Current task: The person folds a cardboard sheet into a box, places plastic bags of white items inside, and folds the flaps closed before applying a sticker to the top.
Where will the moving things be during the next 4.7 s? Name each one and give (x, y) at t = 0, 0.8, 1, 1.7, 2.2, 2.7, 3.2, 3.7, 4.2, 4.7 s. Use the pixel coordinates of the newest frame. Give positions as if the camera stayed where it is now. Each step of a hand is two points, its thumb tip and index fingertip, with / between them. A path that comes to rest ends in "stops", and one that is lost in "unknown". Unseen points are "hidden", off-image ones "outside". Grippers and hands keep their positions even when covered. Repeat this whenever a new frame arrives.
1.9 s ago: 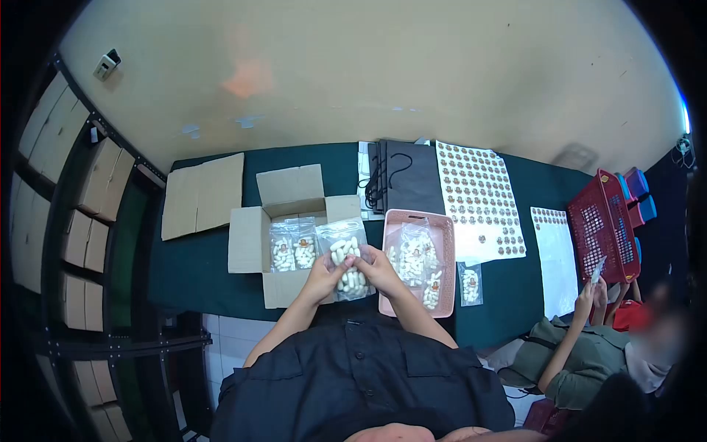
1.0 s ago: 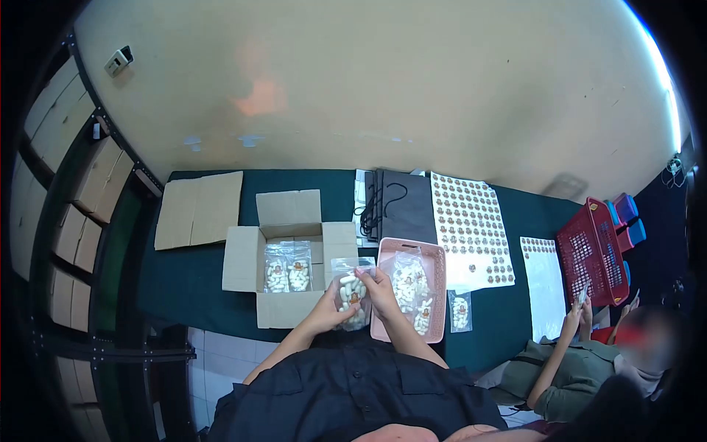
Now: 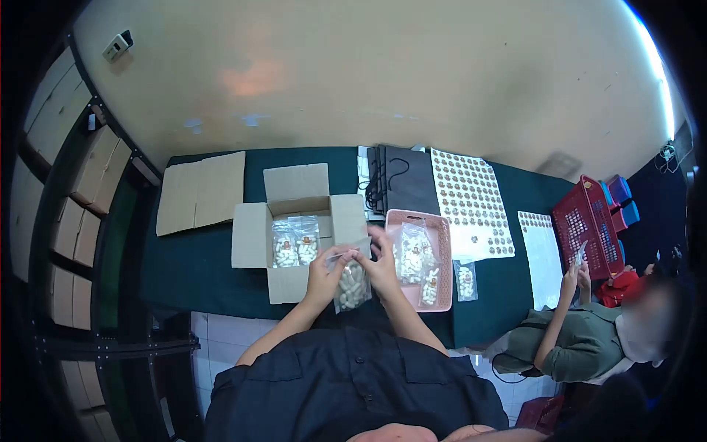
clear zip bag of white items: (351, 278) (252, 241) (238, 244) (248, 221) (289, 221) (311, 236) (299, 224) stops
clear zip bag of white items: (430, 284) (430, 284) (430, 284) (430, 284) (430, 284) (430, 275) (441, 266) (284, 220) (280, 246) (282, 251)
left hand: (352, 260)/(352, 248) (277, 254)/(282, 243) (259, 249)/(267, 245) (270, 246)/(272, 234) (300, 259)/(295, 238) (319, 243)/(312, 241) (309, 243)/(307, 240) (291, 226)/(295, 220) (278, 246)/(280, 234) (274, 246)/(281, 237)
right hand: (357, 249)/(364, 234) (284, 246)/(292, 224) (271, 244)/(272, 239) (278, 231)/(278, 217) (309, 227)/(305, 229) (423, 273)/(434, 268) (431, 274)/(440, 272) (290, 247)/(292, 219) (284, 243)/(283, 236) (285, 245)/(284, 240)

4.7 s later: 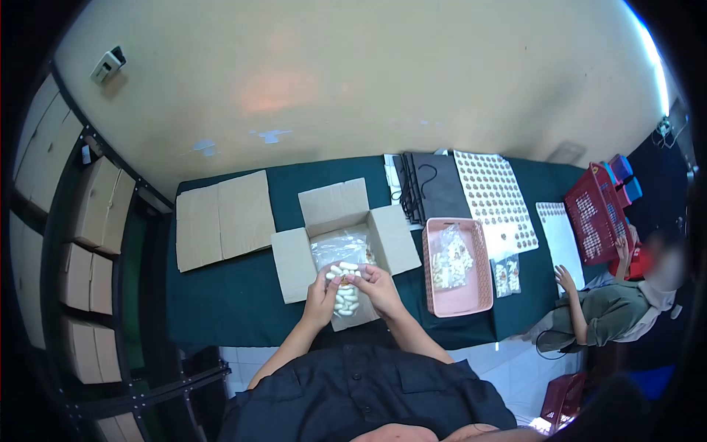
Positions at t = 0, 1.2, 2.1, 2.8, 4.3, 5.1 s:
clear zip bag of white items: (344, 278) (341, 282) (354, 280) (344, 264) (327, 264) (340, 233)
left hand: (337, 276)/(339, 264) (352, 288)/(345, 265) (336, 273)/(336, 265) (355, 281)/(343, 258) (329, 269)/(343, 265) (333, 251)/(322, 229)
right hand: (350, 273)/(345, 267) (355, 273)/(351, 266) (354, 275)/(345, 273) (350, 263)/(350, 249) (371, 251)/(361, 248) (369, 242)/(366, 244)

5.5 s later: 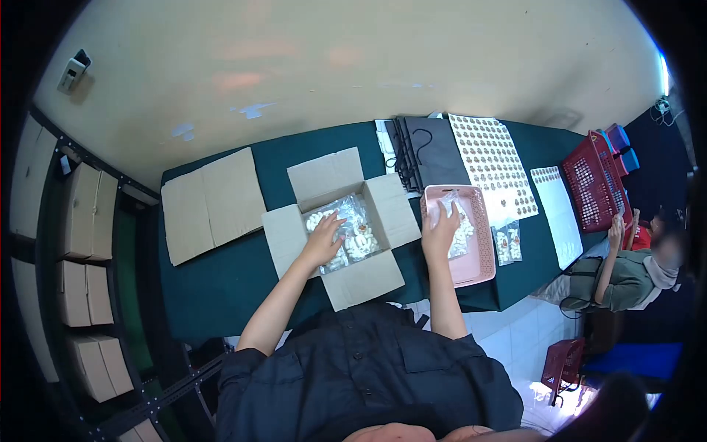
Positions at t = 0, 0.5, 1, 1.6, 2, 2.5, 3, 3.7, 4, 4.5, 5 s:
clear zip bag of white items: (337, 221) (323, 239) stops
clear zip bag of white items: (451, 224) (451, 221) (348, 227) (351, 245) (353, 253) (354, 272) (348, 243) (347, 258) (340, 235) (349, 264) (331, 243)
left hand: (342, 238)/(345, 222) (342, 237)/(346, 216) (347, 232)/(347, 217) (353, 256)/(350, 238) (354, 260)/(347, 241) (356, 269)/(350, 251) (307, 242)/(306, 221) (317, 246)/(338, 242) (319, 249)/(329, 228) (327, 247)/(333, 241) (323, 241)/(325, 231)
right hand: (426, 217)/(443, 202) (456, 226)/(458, 226) (368, 233)/(376, 213) (360, 241)/(349, 238) (362, 249)/(352, 241) (366, 242)/(358, 239) (380, 231)/(362, 222) (357, 235)/(352, 235) (357, 241)/(351, 232) (353, 236)/(351, 232) (344, 239)/(335, 229)

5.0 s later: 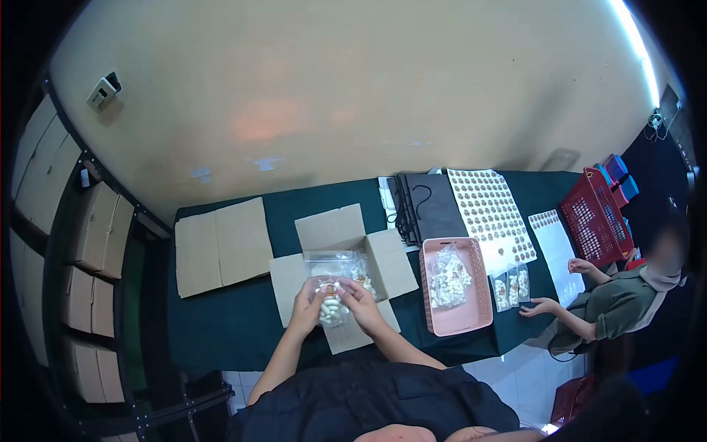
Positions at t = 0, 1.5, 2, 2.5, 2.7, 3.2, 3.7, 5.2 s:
clear zip bag of white items: (331, 290) (362, 284) (365, 287) (332, 289) (342, 302) (341, 275) stops
clear zip bag of white items: (449, 277) (449, 277) (449, 277) (449, 277) (449, 277) (449, 277) (449, 277) (344, 287)
left hand: (324, 288)/(326, 279) (366, 297)/(359, 278) (333, 291)/(338, 273) (330, 287)/(327, 277) (338, 295)/(339, 286) (328, 277)/(312, 251) (348, 298)/(348, 278) (342, 291)/(339, 282)
right hand: (343, 286)/(336, 277) (358, 281)/(373, 253) (375, 268)/(366, 271) (344, 282)/(350, 263) (342, 289)/(337, 287) (388, 278)/(403, 266) (435, 290)/(459, 275) (352, 292)/(345, 286)

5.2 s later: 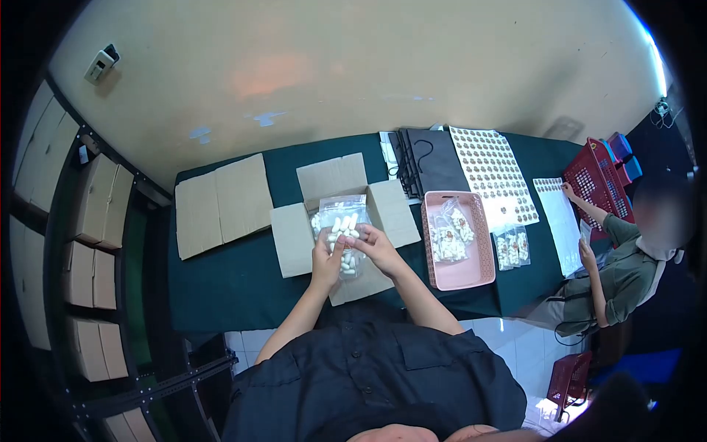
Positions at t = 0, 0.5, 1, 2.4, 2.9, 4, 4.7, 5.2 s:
clear zip bag of white items: (345, 234) (359, 257) (384, 284) (408, 331) (333, 319) (373, 235) (361, 223) (360, 220)
left hand: (343, 236)/(340, 228) (366, 270)/(349, 246) (347, 269)/(336, 248) (397, 312)/(390, 287) (327, 297)/(334, 284) (357, 267)/(343, 235) (353, 257)/(355, 246) (354, 246)/(354, 236)
right hand: (353, 237)/(346, 232) (373, 239)/(366, 242) (391, 265)/(382, 249) (394, 309)/(392, 286) (362, 276)/(345, 273) (385, 214)/(380, 218) (449, 247)/(451, 236) (442, 250)/(457, 228)

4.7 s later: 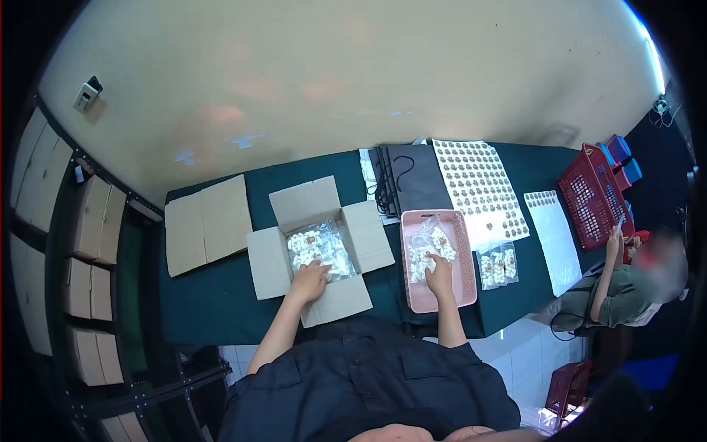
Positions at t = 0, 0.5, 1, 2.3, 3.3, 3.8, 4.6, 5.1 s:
clear zip bag of white items: (422, 254) (422, 258) (343, 252) (349, 270) (343, 272) (358, 251) (322, 274) (309, 271)
left hand: (326, 279)/(329, 268) (324, 270)/(325, 259) (345, 256)/(345, 242) (353, 277)/(346, 256) (346, 274)/(339, 259) (313, 259)/(316, 241) (292, 276)/(291, 259) (305, 275)/(308, 268)
right hand: (427, 268)/(429, 257) (420, 270)/(437, 248) (351, 277)/(358, 240) (356, 265)/(345, 260) (352, 272)/(348, 271) (361, 245)/(352, 241) (330, 258)/(322, 255) (312, 273)/(319, 263)

